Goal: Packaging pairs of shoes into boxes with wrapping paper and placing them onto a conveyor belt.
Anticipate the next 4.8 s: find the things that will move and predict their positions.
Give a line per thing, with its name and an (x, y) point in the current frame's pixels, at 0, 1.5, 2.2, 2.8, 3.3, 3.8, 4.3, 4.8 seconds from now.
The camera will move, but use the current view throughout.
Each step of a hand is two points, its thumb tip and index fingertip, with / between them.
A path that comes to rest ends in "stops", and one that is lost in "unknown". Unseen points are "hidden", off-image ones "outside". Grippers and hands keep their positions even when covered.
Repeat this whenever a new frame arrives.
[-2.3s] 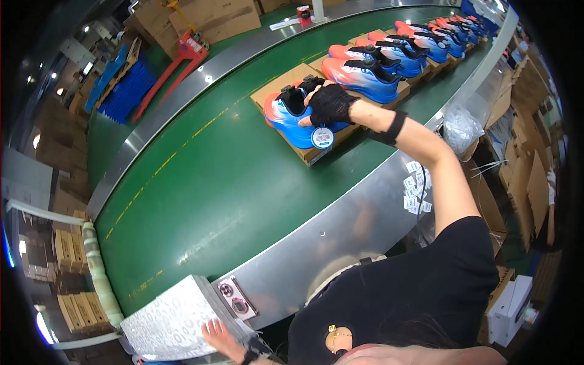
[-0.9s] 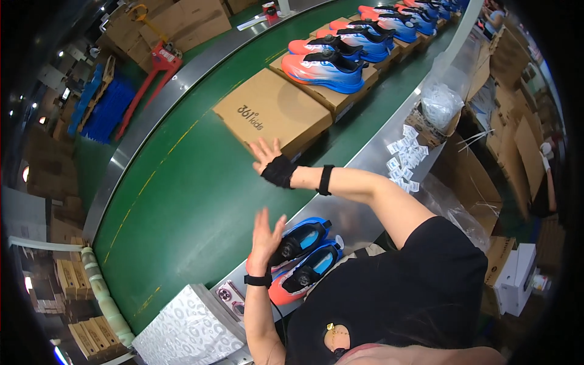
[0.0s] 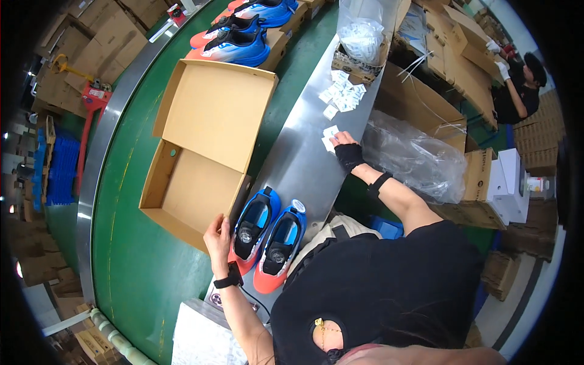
blue and orange sneaker: (280, 248) (280, 248) (280, 248) (280, 248) (280, 248) (280, 248) (259, 267) (195, 248)
brown 361 kids shoebox: (208, 155) (189, 182) stops
small white desiccant packet: (329, 139) (163, 212) (163, 212) hidden hidden hidden hidden hidden
patterned white wrapping paper sheet: (205, 338) (198, 356) outside (162, 190) (204, 171) (202, 161) (188, 178) (156, 207)
left hand: (226, 221)/(222, 218) (218, 345)/(219, 345) (135, 339)/(139, 332) (197, 254)/(165, 252) (187, 271)/(194, 277) (168, 277)/(172, 276) (151, 281)/(156, 283) (136, 256)/(141, 253)
right hand: (331, 139)/(336, 136) (197, 200)/(197, 197) (183, 293)/(183, 285) (206, 72)/(215, 79) (291, 43)/(293, 49) (304, 140)/(298, 127) (280, 247)/(279, 241) (180, 251)/(177, 242)

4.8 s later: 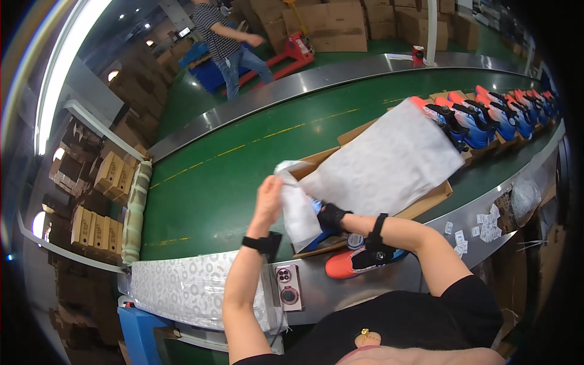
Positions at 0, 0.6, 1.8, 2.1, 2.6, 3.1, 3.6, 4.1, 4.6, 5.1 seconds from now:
brown 361 kids shoebox: (356, 196) (356, 196) (351, 167) (352, 186) (362, 188) (235, 240) hidden hidden hidden hidden
patterned white wrapping paper sheet: (374, 173) (352, 182) (340, 224) hidden hidden hidden hidden hidden hidden hidden
blue and orange sneaker: (423, 138) (423, 138) (423, 138) (423, 138) (423, 138) (423, 138) (412, 206) (392, 275) stops
blue and orange sneaker: hidden (428, 119) (428, 119) (428, 119) (428, 119) (428, 119) (416, 171) (377, 252) stops
brown 361 kids shoebox: hidden (440, 156) (440, 156) (440, 156) (440, 156) (440, 156) (440, 156) (440, 156) (399, 149) (383, 179)
left hand: (279, 178)/(285, 181) (321, 223)/(312, 200) (295, 190)/(301, 191) (302, 203)/(307, 205) (308, 204)/(317, 204) (267, 265)/(261, 253) (321, 230)/(314, 219) (370, 239)/(361, 244) (376, 221)/(369, 206) (357, 241)/(346, 239)
right hand: (313, 213)/(313, 206) (415, 208)/(416, 202) (379, 206)/(379, 188) (369, 216)/(359, 204) (374, 213)/(364, 202) (426, 142)/(429, 140) (414, 203)/(413, 185) (370, 192)/(369, 184) (373, 175)/(374, 158) (439, 247)/(444, 240)

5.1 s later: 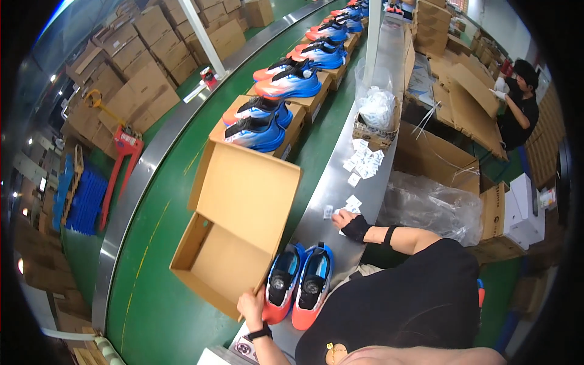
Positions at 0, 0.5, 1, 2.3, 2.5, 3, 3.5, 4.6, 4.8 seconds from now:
small white desiccant packet: (338, 215) (334, 224) (210, 258) (210, 258) (210, 258) (210, 258) hidden hidden hidden
patterned white wrapping paper sheet: hidden outside outside (187, 268) (220, 243) (248, 237) (232, 241) (209, 255) (207, 257)
left hand: (262, 288)/(255, 292) (217, 360)/(217, 357) outside (220, 253)/(173, 244) (242, 288)/(206, 275) (215, 322)/(221, 323) (180, 323)/(181, 322) (229, 296)/(213, 286) (246, 305)/(230, 288)
right hand: (335, 223)/(333, 215) (334, 231)/(333, 226) (247, 262)/(238, 251) (216, 179)/(218, 166) (271, 115)/(278, 104) (343, 115)/(342, 114) (333, 290)/(306, 285) (270, 268)/(263, 244) (297, 291)/(281, 268)

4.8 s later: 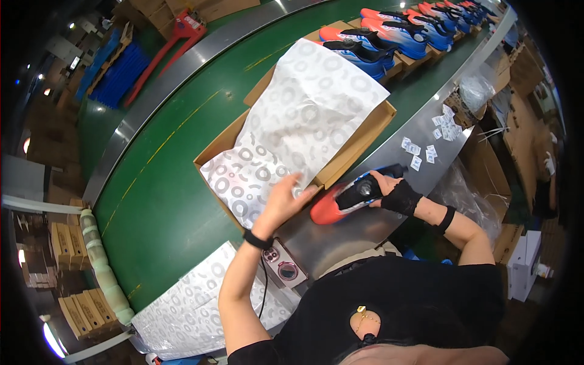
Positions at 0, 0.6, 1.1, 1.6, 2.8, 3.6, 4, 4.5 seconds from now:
blue and orange sneaker: (354, 194) (238, 167) hidden hidden hidden hidden hidden hidden
brown 361 kids shoebox: (292, 160) (292, 160) (273, 145) (285, 153) (317, 148) hidden hidden hidden
blue and orange sneaker: (358, 57) (358, 57) (358, 57) (358, 57) (358, 57) (348, 114) (367, 226) (367, 226)
blue and orange sneaker: (358, 39) (358, 39) (358, 39) (358, 39) (358, 39) (351, 79) (352, 203) (360, 192)
brown 361 kids shoebox: (391, 73) (391, 73) (391, 73) (391, 73) (391, 73) (391, 73) (391, 73) (331, 78)
left hand: (313, 197)/(299, 173) (240, 176)/(247, 172) (232, 177)/(242, 174) (249, 185)/(254, 183) (282, 181)/(292, 173) unknown
right hand: (371, 202)/(370, 171) (334, 214)/(332, 203) (342, 164)/(333, 146) (331, 177)/(315, 168) (324, 219)/(314, 201) (368, 116)/(361, 112) (345, 181)/(344, 177) (321, 132)/(316, 124)

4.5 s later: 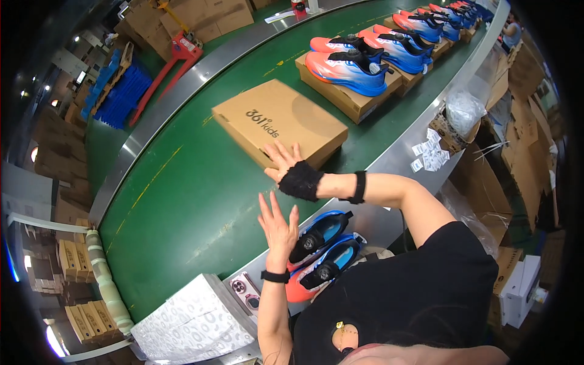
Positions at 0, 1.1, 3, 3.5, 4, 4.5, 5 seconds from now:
blue and orange sneaker: (324, 269) (324, 269) (324, 269) (316, 270) (227, 197) hidden hidden
brown 361 kids shoebox: (278, 126) (226, 163) stops
patterned white wrapping paper sheet: (187, 324) (187, 324) (291, 175) (295, 169) (265, 161) (234, 178) (221, 185)
left hand: (296, 207)/(283, 196) (196, 296)/(196, 291) (230, 238)/(204, 233) (232, 231)/(234, 229) (179, 241)/(180, 246) (251, 218)/(246, 207) (299, 256)/(284, 233)
right hand: (276, 179)/(272, 170) (326, 174)/(326, 157) (402, 88)/(401, 90) (347, 263)/(350, 262) (254, 219)/(264, 212) (277, 206)/(267, 189) (342, 207)/(343, 205)

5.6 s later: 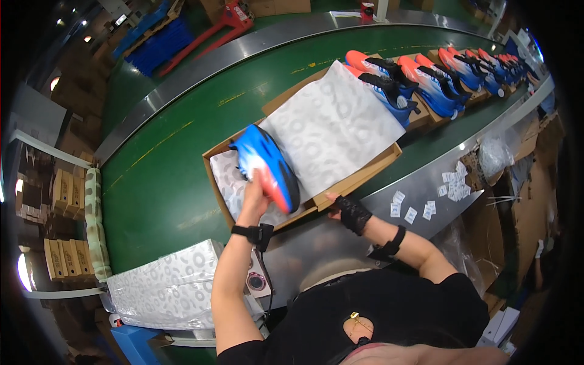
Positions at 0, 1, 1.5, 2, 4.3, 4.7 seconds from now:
brown 361 kids shoebox: (306, 160) (280, 167) (184, 301) outside hidden hidden
pair of blue and orange sneakers: (383, 84) (383, 84) (383, 84) (383, 84) (337, 176) (329, 249)
left hand: (257, 170)/(267, 173) (256, 191)/(269, 188) (215, 331)/(220, 314) outside (278, 240)/(265, 233) (339, 218)/(335, 220)
right hand: (330, 195)/(327, 197) (346, 190)/(329, 181) (348, 216)/(333, 195) (348, 218)/(332, 200) (399, 168)/(395, 166) (361, 188)/(349, 182)

